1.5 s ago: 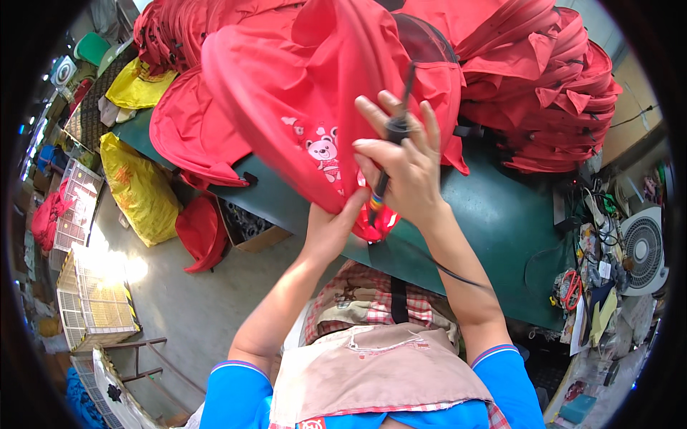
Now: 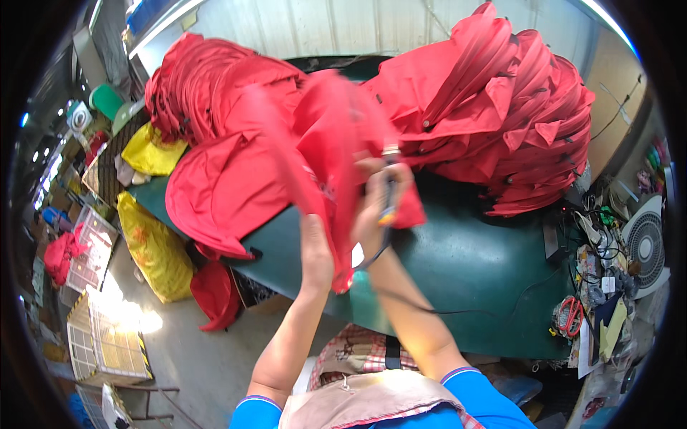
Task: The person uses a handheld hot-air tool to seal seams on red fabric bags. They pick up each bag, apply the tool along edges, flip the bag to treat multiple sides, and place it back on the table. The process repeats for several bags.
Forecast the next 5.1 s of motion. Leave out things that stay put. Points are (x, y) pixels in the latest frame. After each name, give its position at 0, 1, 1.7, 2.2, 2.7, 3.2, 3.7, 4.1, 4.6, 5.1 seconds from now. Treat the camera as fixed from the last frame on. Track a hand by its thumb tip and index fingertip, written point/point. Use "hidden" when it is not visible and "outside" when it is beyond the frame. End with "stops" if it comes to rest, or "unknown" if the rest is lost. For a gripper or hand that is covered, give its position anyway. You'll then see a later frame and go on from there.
black corded soldering iron: (390, 184) (526, 186) (352, 191) (379, 214) (384, 176) (398, 296) (431, 253) (416, 255) (422, 272) (387, 302)
red fabric canopy bag: (333, 161) (443, 76) stops
red fabric canopy bag: (228, 191) (228, 191) (272, 160) (275, 200) (297, 191) (306, 193) (301, 198) (320, 199) (331, 206) (327, 198)
left hand: (291, 223)/(300, 204) (371, 152)/(349, 116) (339, 248)/(291, 231) (323, 289)/(289, 264) (350, 262)/(347, 242) (357, 255)/(346, 234) (354, 260)/(346, 243) (324, 271)/(308, 251) (350, 269)/(329, 241) (350, 241)/(326, 220)
right hand: (377, 175)/(383, 168) (535, 208)/(530, 188) (313, 207)/(333, 200) (325, 236)/(340, 251) (350, 185)/(369, 187) (390, 299)/(380, 287) (437, 246)/(418, 260) (396, 233)/(399, 230) (400, 256)/(411, 250) (379, 301)/(367, 289)

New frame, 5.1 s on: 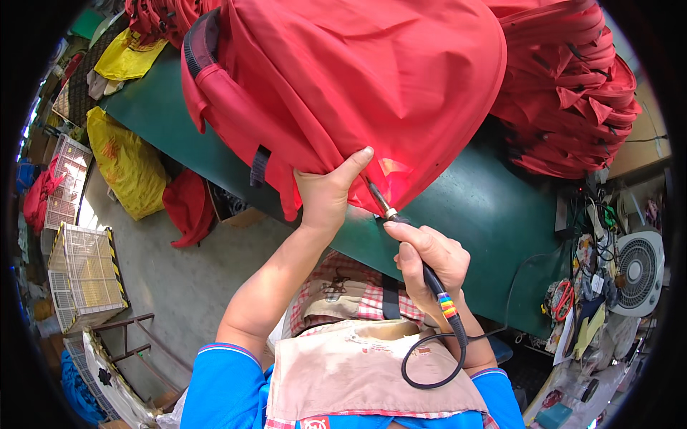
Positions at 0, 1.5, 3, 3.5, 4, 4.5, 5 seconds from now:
black corded soldering iron: (413, 247) (438, 7) (496, 192) (500, 141) (394, 250) (536, 133) (531, 72)
red fabric canopy bag: (343, 91) (316, 85) (340, 94) (322, 79) (342, 78) (339, 75) (312, 2)
left hand: (366, 152)/(336, 121) (260, 155)/(300, 129) (361, 185)/(359, 157) (322, 164)/(317, 159) (357, 147)/(350, 133) (347, 153)/(336, 140) outside/(301, 14)
right hand: (400, 243)/(390, 226) (392, 20)/outside (509, 175)/(459, 186) (460, 132)/(477, 124) (385, 236)/(372, 226) (517, 125)/(523, 106) (512, 92)/(515, 62)

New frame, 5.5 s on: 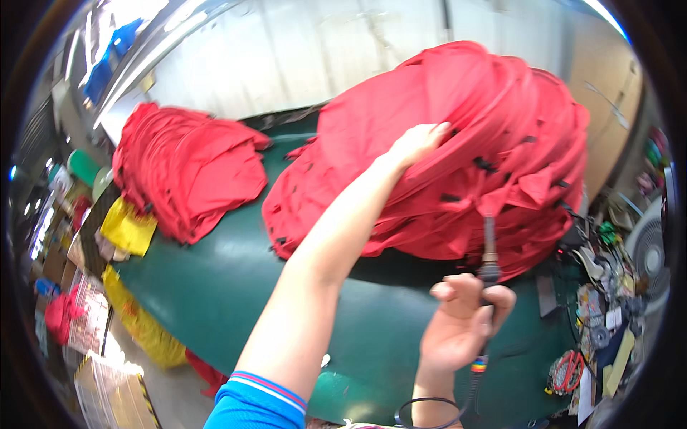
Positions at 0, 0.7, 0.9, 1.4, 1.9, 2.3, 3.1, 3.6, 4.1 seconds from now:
black corded soldering iron: (487, 290) (364, 310) (384, 308) (384, 307) (375, 310) (325, 325) (313, 337) (315, 363) (363, 383)
red fabric canopy bag: (381, 145) (356, 161) stops
red fabric canopy bag: (218, 172) (218, 172) (218, 172) (220, 182) (218, 201) (207, 244) (205, 268) (226, 278) (271, 307)
bunch of red fabric canopy bags: (172, 172) (172, 172) (172, 172) (175, 181) (167, 198) (157, 246) (168, 283) stops
left hand: (449, 127)/(444, 133) (214, 241)/(192, 245) (204, 233)/(173, 241) (190, 219)/(169, 216) (189, 258)/(172, 253) (211, 315)/(191, 313) (189, 309)/(178, 305) (286, 362)/(276, 360) (281, 382)/(261, 354)
right hand: (490, 313)/(489, 290) (349, 323)/(353, 313) (373, 319)/(379, 306) (370, 325)/(383, 308) (354, 322)/(370, 308) (303, 349)/(311, 328) (301, 350)/(300, 338) (300, 366)/(298, 364) (315, 382)/(344, 397)

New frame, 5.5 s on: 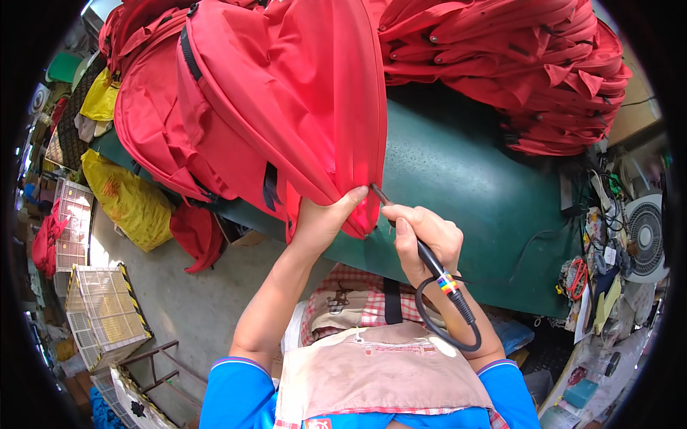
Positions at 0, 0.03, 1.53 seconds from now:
black corded soldering iron: (421, 247) (421, 244) (412, 277)
red fabric canopy bag: (295, 107) (297, 107) (312, 119)
left hand: (363, 188)/(353, 166) (363, 188)/(353, 167) (332, 188)/(310, 157)
right hand: (402, 220)/(391, 211) (400, 214)/(389, 206) (390, 262)/(379, 248)

